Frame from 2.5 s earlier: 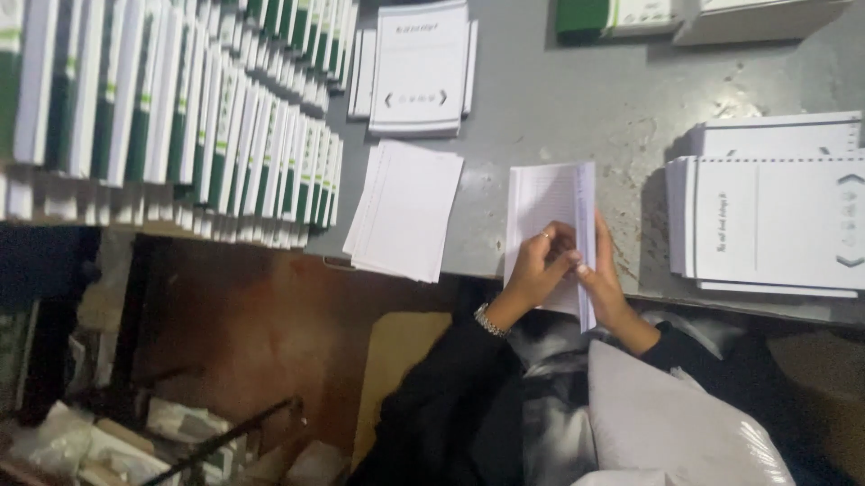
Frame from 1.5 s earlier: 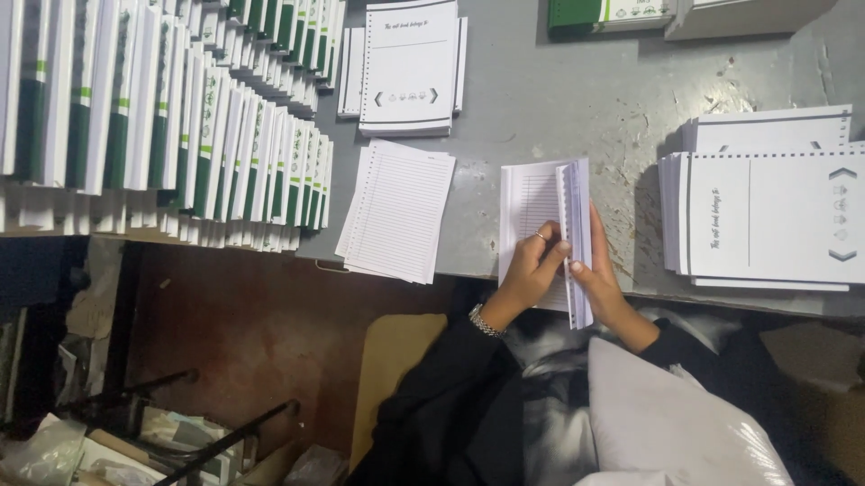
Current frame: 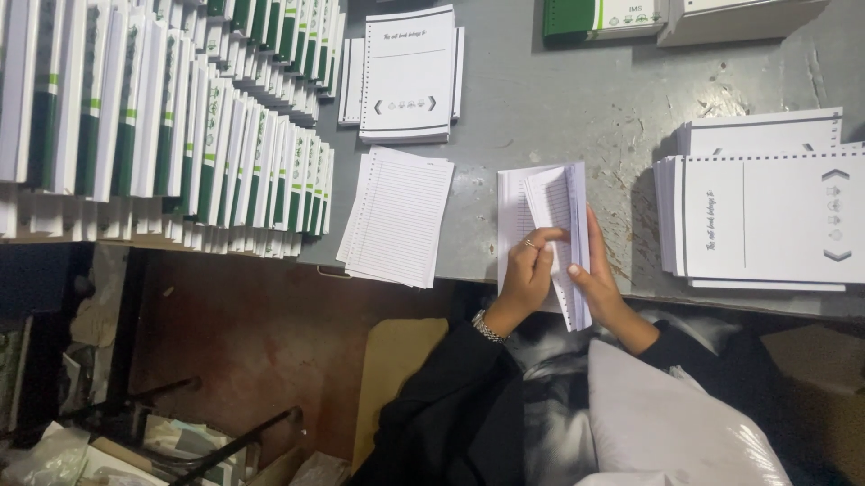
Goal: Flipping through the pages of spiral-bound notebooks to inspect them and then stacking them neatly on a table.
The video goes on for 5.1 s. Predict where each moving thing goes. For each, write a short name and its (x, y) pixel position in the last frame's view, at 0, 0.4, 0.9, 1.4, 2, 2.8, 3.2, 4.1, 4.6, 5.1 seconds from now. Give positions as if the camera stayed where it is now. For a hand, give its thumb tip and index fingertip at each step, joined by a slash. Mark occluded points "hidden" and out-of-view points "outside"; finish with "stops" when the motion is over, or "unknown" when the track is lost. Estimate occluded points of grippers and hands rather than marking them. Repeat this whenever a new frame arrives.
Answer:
thin bunch of lined sheets: hidden hidden hidden hidden hidden hidden (554, 245) (499, 217) (413, 229) (413, 244)
left hand: (550, 242)/(564, 230) (570, 249)/(569, 238) (554, 246)/(554, 218) (571, 248)/(569, 235) (559, 244)/(569, 233) (569, 247)/(568, 235) (557, 247)/(540, 210) (465, 265)/(485, 233) (445, 266)/(440, 242) (520, 238)/(480, 213)
right hand: (567, 265)/(589, 206) (568, 264)/(589, 207) (568, 263)/(588, 204) (566, 263)/(588, 204) (566, 263)/(587, 205) (564, 261)/(586, 203) (582, 247)/(590, 203) (592, 253)/(602, 207) (587, 251)/(598, 206) (598, 253)/(601, 207)

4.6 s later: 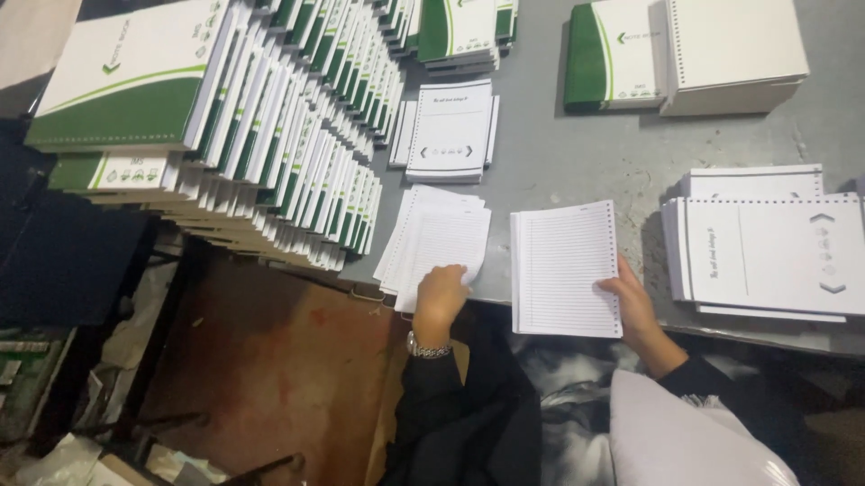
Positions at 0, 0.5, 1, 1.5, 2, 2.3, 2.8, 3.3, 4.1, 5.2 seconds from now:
hole-punched notebook page block with title page: (566, 270) (582, 271) (595, 267) (583, 271) stops
thin bunch of lined sheets: (443, 257) (444, 261) (444, 261) (444, 261) (444, 261) (442, 258) (437, 249) (417, 242) (427, 250) (427, 251)
left hand: (469, 291)/(466, 271) (538, 254)/(504, 238) (557, 249)/(561, 252) (556, 247)/(546, 249) (508, 255)/(483, 232) (485, 255)/(455, 233) (456, 258)/(455, 237) (388, 249)/(378, 229) (397, 250)/(398, 239) (397, 250)/(398, 239)
right hand: (600, 284)/(610, 247) (609, 281)/(612, 244) (633, 282)/(633, 235) (615, 276)/(623, 245) (614, 271)/(628, 246) (615, 270)/(626, 242) (614, 268)/(626, 241) (615, 269)/(627, 241) (618, 268)/(618, 244) (617, 269)/(618, 243)

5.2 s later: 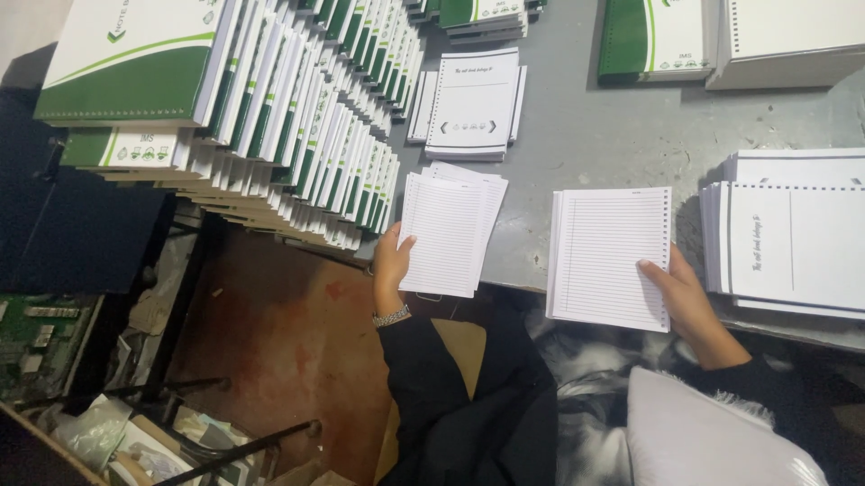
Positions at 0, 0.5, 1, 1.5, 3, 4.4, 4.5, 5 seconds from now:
hole-punched notebook page block with title page: (610, 258) (610, 258) (611, 256) (634, 267) (606, 263) stops
thin bunch of lined sheets: (442, 236) (443, 236) (471, 255) (575, 252) (621, 259) (624, 259) (624, 260) (616, 264)
left hand: (412, 235)/(413, 223) (411, 235)/(410, 222) (442, 247)/(439, 230) (534, 248)/(536, 227) (441, 237)/(417, 225) (590, 254)/(569, 226) (567, 242)/(551, 217) (506, 200)/(474, 197)
right hand: (643, 264)/(645, 235) (643, 262)/(647, 234) (644, 262)/(649, 233) (643, 265)/(655, 231) (651, 260)/(642, 252) (651, 250)/(635, 272) stops

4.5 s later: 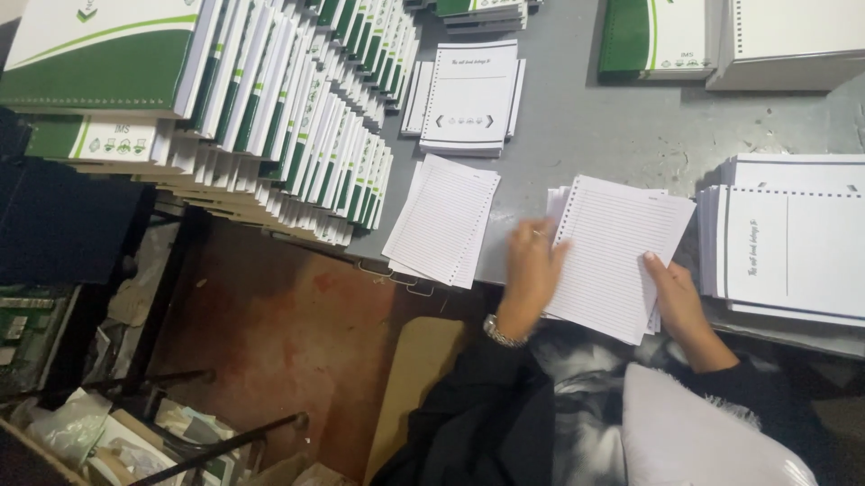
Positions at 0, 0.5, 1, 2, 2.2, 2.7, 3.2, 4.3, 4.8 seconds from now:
loose lined sheet: (439, 220) (439, 220) (439, 220) (439, 220) (439, 220) (442, 218) (386, 197) (445, 225) (445, 226)
left hand: (563, 241)/(547, 214) (501, 196)/(469, 192) (498, 193)/(478, 200) (504, 192)/(475, 194) (504, 185)/(478, 191) (476, 196)/(469, 194) (360, 201)/(348, 190) (419, 207)/(410, 191) (419, 206)/(411, 189)

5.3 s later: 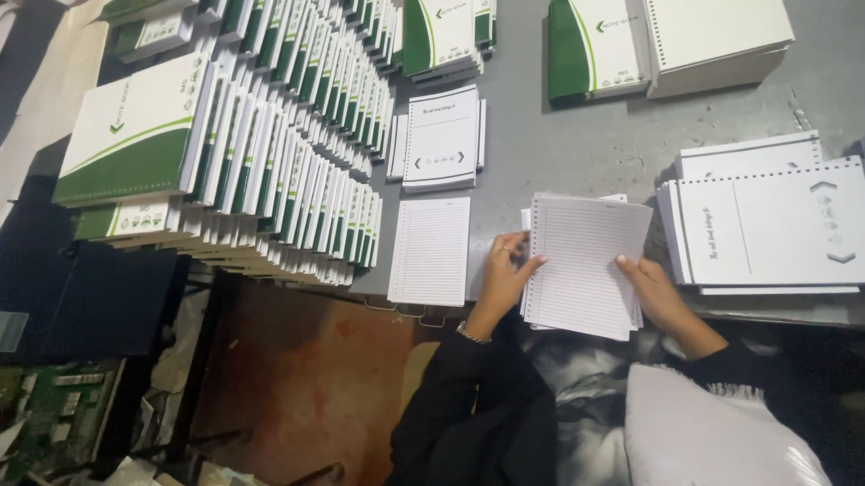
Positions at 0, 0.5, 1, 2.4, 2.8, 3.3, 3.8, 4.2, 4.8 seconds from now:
hole-punched notebook page block with title page: (581, 266) (581, 263) (575, 264) (592, 251) (592, 251) (589, 248) (593, 240) (546, 216) (521, 237)
thin bunch of lined sheets: (585, 266) (473, 237) (431, 256) stops
left hand: (544, 258)/(529, 237) (434, 238)/(422, 227) (406, 254)/(388, 246) (552, 269)/(549, 254) (550, 270)/(549, 261) (549, 266)/(546, 256) (553, 264)/(544, 247) (532, 254)/(518, 239) (464, 249)/(485, 226)
right hand: (608, 252)/(602, 274) (605, 267)/(589, 247) (604, 269)/(602, 230) (628, 269)/(633, 237) (627, 273)/(629, 255) (623, 270)/(624, 254) (625, 265)/(625, 249) (571, 293)/(570, 255) (586, 226)/(584, 206)

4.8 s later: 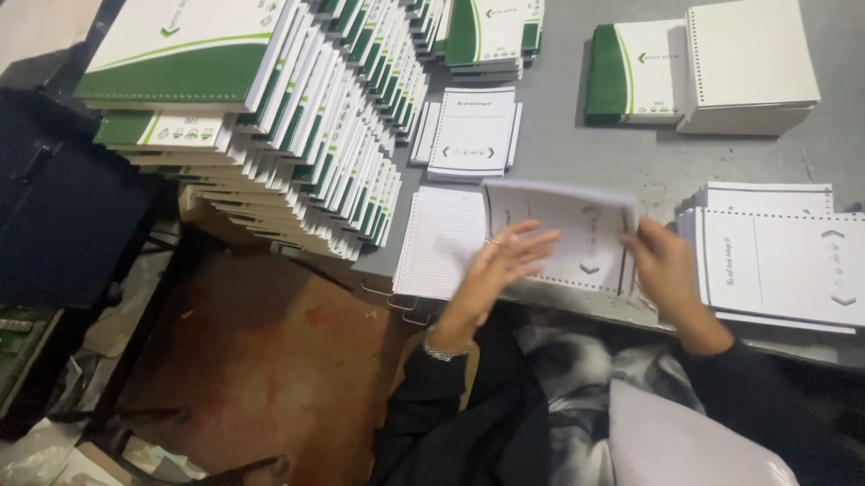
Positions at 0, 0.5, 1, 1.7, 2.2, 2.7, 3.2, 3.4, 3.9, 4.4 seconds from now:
hole-punched notebook page block with title page: (561, 236) (496, 126) (468, 124) stops
hole-punched notebook page block with title page: (785, 266) (785, 266) (785, 266) (785, 266) (785, 266) (784, 273) (836, 250) (732, 263) (588, 257) (614, 263)
left hand: (514, 235)/(532, 218) (442, 207)/(448, 203) (448, 205)/(455, 206) (450, 214)/(456, 211) (474, 217)/(477, 213) (521, 228)/(529, 225) (553, 246)/(569, 255) (556, 236)/(605, 273) (555, 253)/(559, 251) (564, 259)/(578, 248)
right hand: (620, 237)/(620, 219) (543, 128)/(554, 117) (509, 120)/(520, 111) (545, 216)/(546, 185) (686, 306)/(734, 270) (693, 309)/(723, 275) (857, 260)/(864, 260) (788, 295)/(771, 277) (645, 304)/(657, 257) (634, 286)/(631, 277)

